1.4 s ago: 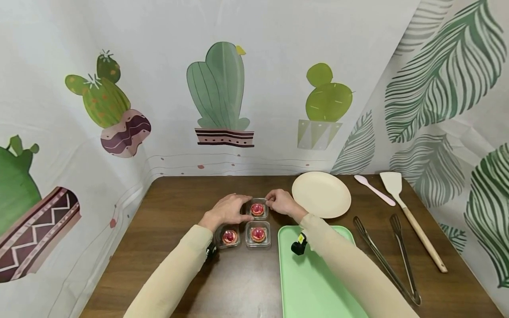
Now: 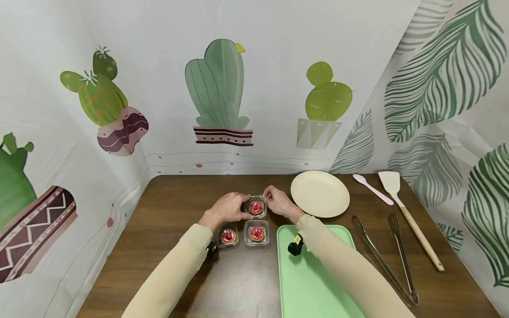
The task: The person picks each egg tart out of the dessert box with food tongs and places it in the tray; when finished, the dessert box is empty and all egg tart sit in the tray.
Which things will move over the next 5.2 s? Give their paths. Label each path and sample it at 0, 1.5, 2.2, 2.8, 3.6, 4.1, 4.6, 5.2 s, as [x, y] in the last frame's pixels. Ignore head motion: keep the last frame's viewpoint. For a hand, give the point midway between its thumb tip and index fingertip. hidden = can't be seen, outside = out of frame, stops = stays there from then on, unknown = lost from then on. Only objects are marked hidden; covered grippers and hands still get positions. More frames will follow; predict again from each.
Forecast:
clear plastic dome lid: [255, 206] [255, 206] [256, 204] [259, 201] [261, 195] [260, 199] [260, 209] [261, 218]
right hand: [266, 199] [263, 198] [265, 195] [271, 193] [274, 193] [274, 199] [274, 212] [276, 224]

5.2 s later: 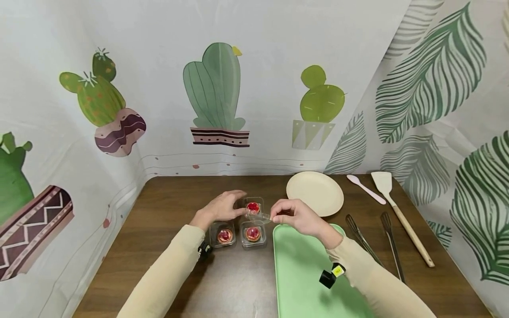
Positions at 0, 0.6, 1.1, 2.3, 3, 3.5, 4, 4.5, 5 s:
clear plastic dome lid: [258, 216] [258, 217] [260, 218] [255, 227] [257, 254] [257, 263] stops
left hand: [248, 202] [250, 202] [254, 217] [256, 224] [253, 256] [252, 266] [251, 266] [251, 267] [240, 240]
right hand: [273, 222] [275, 225] [274, 230] [267, 223] [266, 256] [264, 266] [265, 267] [266, 266] [256, 240]

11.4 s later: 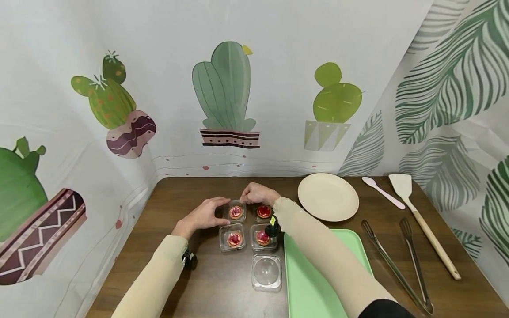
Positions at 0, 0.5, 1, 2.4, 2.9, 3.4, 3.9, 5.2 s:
clear plastic dome lid: [235, 210] [235, 210] [234, 208] [236, 195] [237, 193] [238, 195] [239, 194] [243, 196]
left hand: [231, 212] [229, 211] [228, 210] [232, 212] [231, 212] [231, 211] [233, 205] [237, 195]
right hand: [242, 202] [241, 201] [240, 199] [248, 195] [249, 199] [249, 205] [250, 205] [248, 188]

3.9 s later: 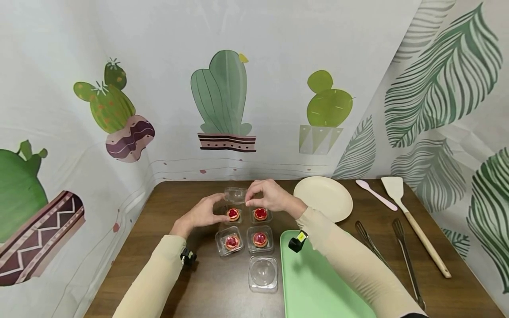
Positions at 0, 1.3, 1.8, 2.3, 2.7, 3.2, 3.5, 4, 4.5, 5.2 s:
clear plastic dome lid: [235, 195] [239, 197] [238, 196] [235, 203] [233, 218] [231, 242] [230, 257] [230, 266] [230, 272] [228, 268]
left hand: [230, 207] [234, 197] [235, 196] [232, 203] [229, 219] [225, 244] [226, 258] [225, 266] [225, 275] [223, 271]
right hand: [246, 206] [245, 189] [244, 196] [242, 204] [239, 220] [236, 246] [237, 259] [237, 267] [237, 276] [235, 274]

